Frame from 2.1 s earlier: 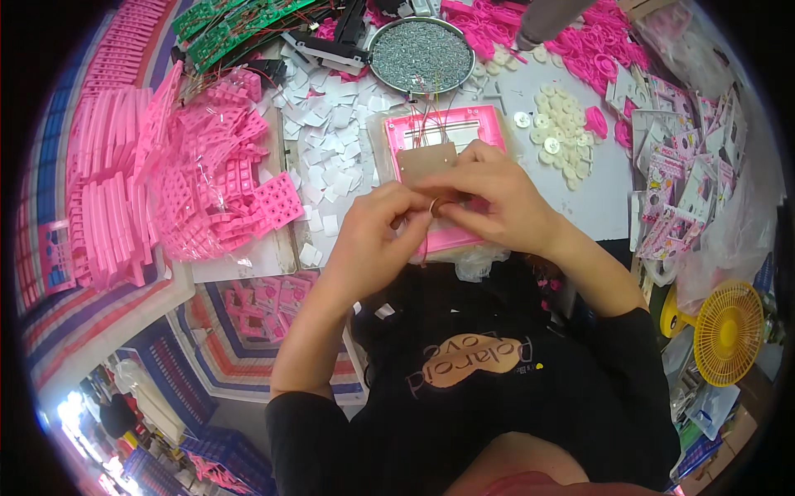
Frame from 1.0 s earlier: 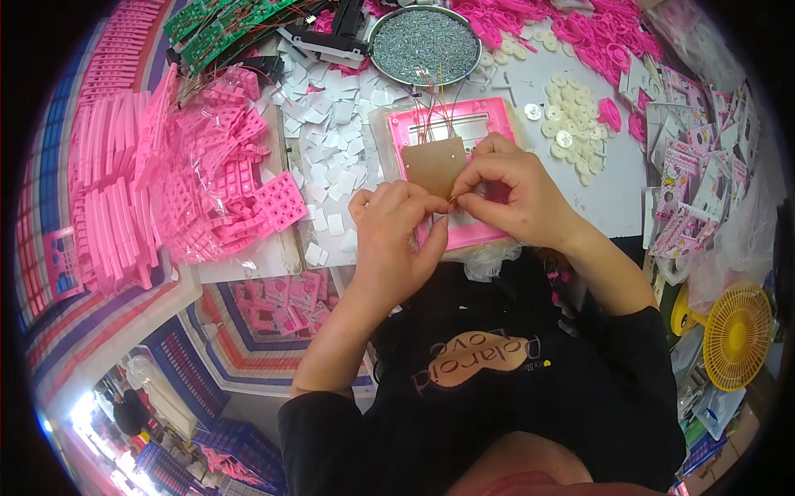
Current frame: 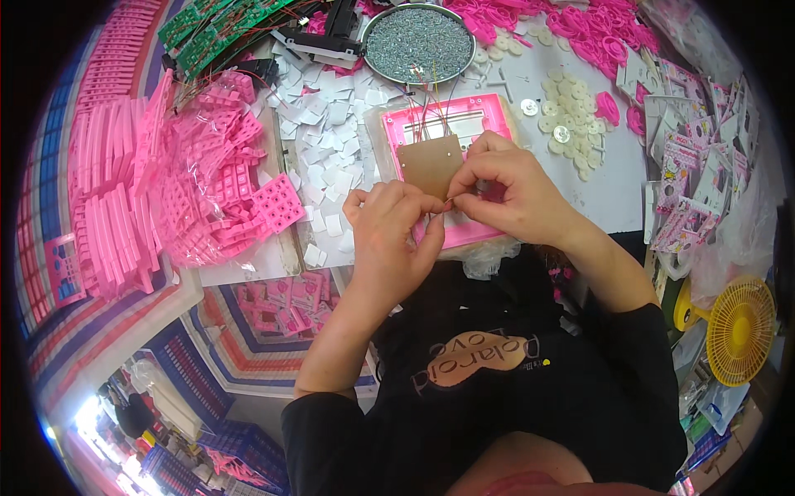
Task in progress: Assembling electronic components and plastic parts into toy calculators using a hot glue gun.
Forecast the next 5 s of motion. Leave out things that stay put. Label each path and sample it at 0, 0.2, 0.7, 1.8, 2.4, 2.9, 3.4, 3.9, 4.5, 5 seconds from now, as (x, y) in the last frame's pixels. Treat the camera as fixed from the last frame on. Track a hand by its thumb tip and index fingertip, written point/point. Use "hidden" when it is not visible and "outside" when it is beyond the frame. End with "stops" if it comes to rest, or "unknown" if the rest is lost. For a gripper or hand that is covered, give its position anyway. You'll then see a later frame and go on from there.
left hand: (435, 219)/(438, 210) (436, 222)/(438, 215) (440, 217)/(435, 216) (436, 213)/(436, 198) (394, 232)/(410, 211) (437, 269)/(445, 259) (420, 200)/(416, 190) (463, 229)/(469, 215) (490, 204)/(495, 176) (471, 256)/(496, 237)
right hand: (462, 203)/(457, 194) (457, 202)/(454, 192) (460, 219)/(455, 202) (465, 236)/(460, 224) (479, 238)/(465, 222) (467, 233)/(449, 215) (458, 255)/(440, 227) (506, 243)/(504, 226) (510, 243)/(508, 232) (508, 237)/(511, 227)

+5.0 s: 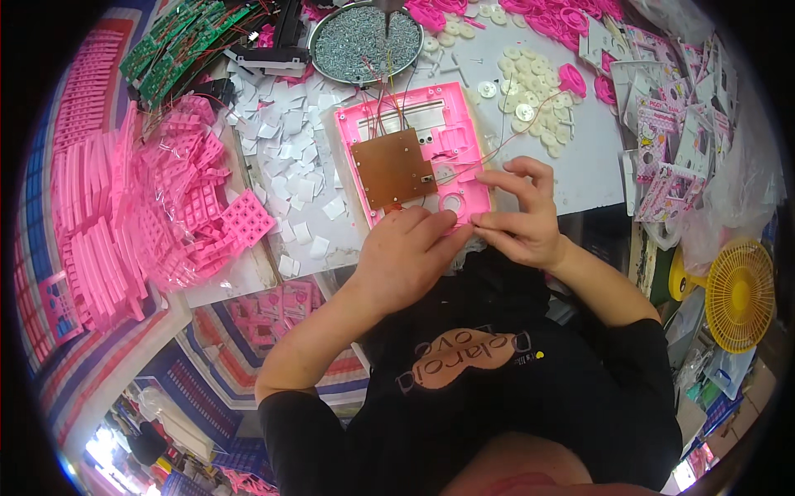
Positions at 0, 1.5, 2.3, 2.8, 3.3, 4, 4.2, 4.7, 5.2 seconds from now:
brown circuit board with wires: (393, 169) (401, 174) (403, 169) (406, 182) (398, 175) (404, 177) (407, 177) (401, 177) (398, 168)
left hand: (444, 249)/(466, 226) (390, 113)/(387, 105) (391, 120)/(384, 110) (411, 141)/(407, 133) (411, 127)/(402, 120) (408, 125)/(406, 118) (425, 124)/(427, 117) (414, 122)/(407, 122) (358, 92)/(340, 87)
right hand: (480, 225)/(481, 214) (431, 162)/(403, 147) (443, 120)/(438, 111) (456, 175)/(453, 168) (458, 153)/(451, 139) (448, 154)/(439, 147) (450, 152)/(443, 144) (440, 157)/(428, 141) (440, 154)/(429, 136)

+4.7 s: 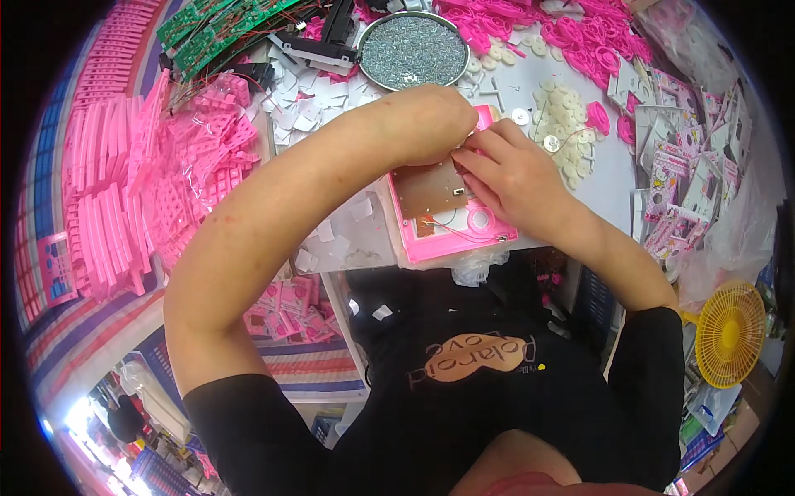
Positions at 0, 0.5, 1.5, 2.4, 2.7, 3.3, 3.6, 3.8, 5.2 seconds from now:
black and grey plastic module: hidden hidden hidden outside outside (434, 180) (448, 170) (446, 173) (452, 164)
left hand: (448, 138)/(440, 136) (400, 100)/(383, 92) (434, 160)/(431, 155) (417, 170)/(413, 164) (408, 172)/(404, 165) (400, 156)/(397, 152) (413, 166)/(411, 158) (412, 168)/(412, 159) (424, 132)/(418, 130)
right hand: (470, 175)/(461, 158) (470, 172)/(461, 153) (466, 161)/(450, 140) (523, 16)/outside outside (450, 192)/(426, 159) (474, 184)/(450, 145) (470, 186)/(446, 148) (520, 144)/(501, 99)

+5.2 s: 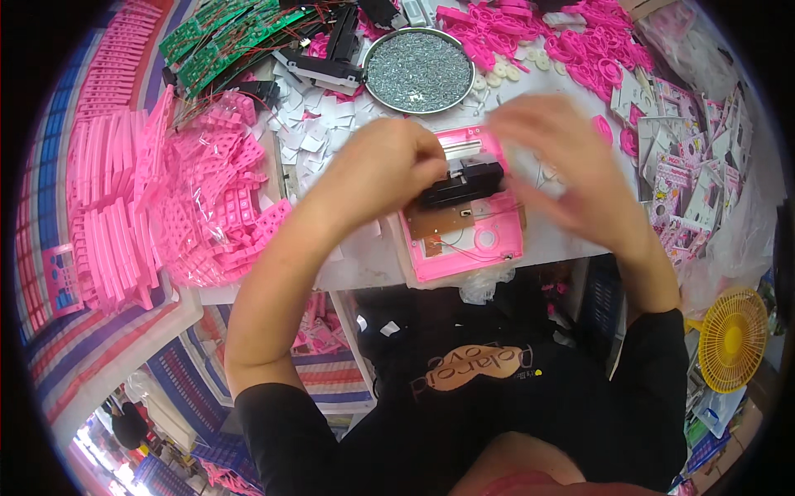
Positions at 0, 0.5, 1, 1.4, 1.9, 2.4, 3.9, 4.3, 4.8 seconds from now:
black and grey plastic module: (460, 184) (462, 182) (466, 181) (459, 183) (460, 187) (457, 189) (437, 148) stops
grey electric screwdriver: hidden (578, 27) (693, 163) (684, 160) (645, 160) (635, 226) hidden (488, 66) hidden
left hand: (432, 154)/(426, 150) (432, 65)/(422, 67) (452, 193)/(454, 184) (453, 203)/(442, 176) (444, 210)/(438, 178) (446, 214)/(437, 180) (440, 208)/(426, 152) (481, 259)/(495, 247) (482, 274)/(506, 251)
right hand: (529, 169)/(513, 125) outside (598, 202)/(584, 112) (540, 172)/(541, 104) (470, 175)/(483, 129) (466, 207)/(475, 179) (476, 162)/(467, 138) (540, 228)/(531, 216) (521, 250)/(521, 239)

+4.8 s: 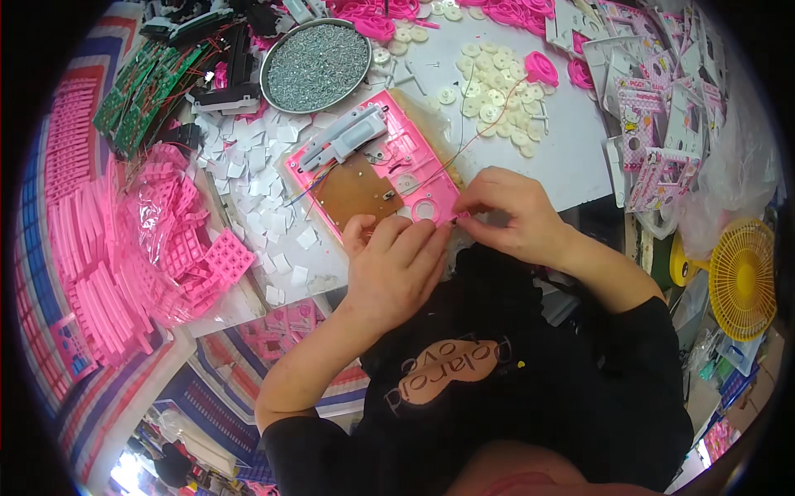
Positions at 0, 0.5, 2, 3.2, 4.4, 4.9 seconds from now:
pink calculator casing with display strip: (376, 174) (376, 174) (376, 174) (395, 186) (262, 381) hidden
brown circuit board with wires: (356, 192) (356, 192) (356, 192) (377, 195) hidden hidden
black and grey plastic module: (344, 139) (344, 139) (344, 139) (360, 130) hidden hidden
small magenta plastic piece: (540, 68) (540, 68) (540, 68) (540, 68) (543, 51) (407, 195)
left hand: (434, 255)/(449, 225) (435, 256)/(450, 227) (329, 69)/(323, 64) (379, 144)/(353, 127) (252, 377)/(232, 358) (412, 211)/(385, 193)
right hand: (468, 221)/(464, 209) (464, 217)/(469, 209) outside (351, 41)/(334, 2) (549, 65)/(533, 31) (420, 186)/(406, 161)

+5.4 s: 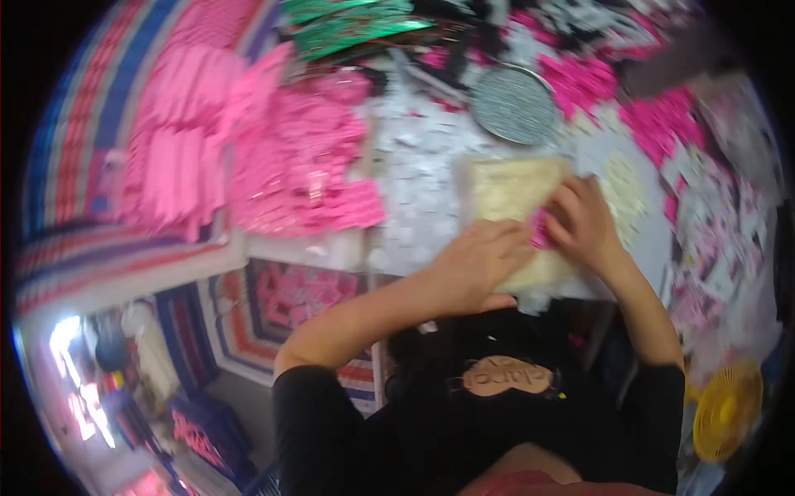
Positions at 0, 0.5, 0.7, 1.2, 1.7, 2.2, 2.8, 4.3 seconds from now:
small magenta plastic piece: (542, 228) (545, 231) (544, 232) (555, 236) (570, 240) (570, 240) (570, 240) hidden
pink calculator casing with keypad holes: (255, 93) (264, 94) (255, 76) (515, 246) (466, 230) (441, 223) (473, 231) (513, 185)
printed cartoon faceplate card: hidden hidden hidden hidden (738, 313) (692, 304) (736, 275) (548, 236)
left hand: (508, 297)/(533, 254) (236, 104)/(216, 120) (237, 93)/(211, 92) (483, 251)/(481, 212) (461, 257)/(429, 165) (426, 228)/(389, 167) (475, 243)/(427, 161) (494, 243)/(435, 158)
right hand: (551, 217)/(556, 206) (550, 223)/(556, 209) (547, 225)/(555, 212) (573, 241)/(588, 205) (651, 224)/(667, 187) (656, 310)/(700, 293) (718, 266)/(744, 264) (558, 277)/(554, 209)

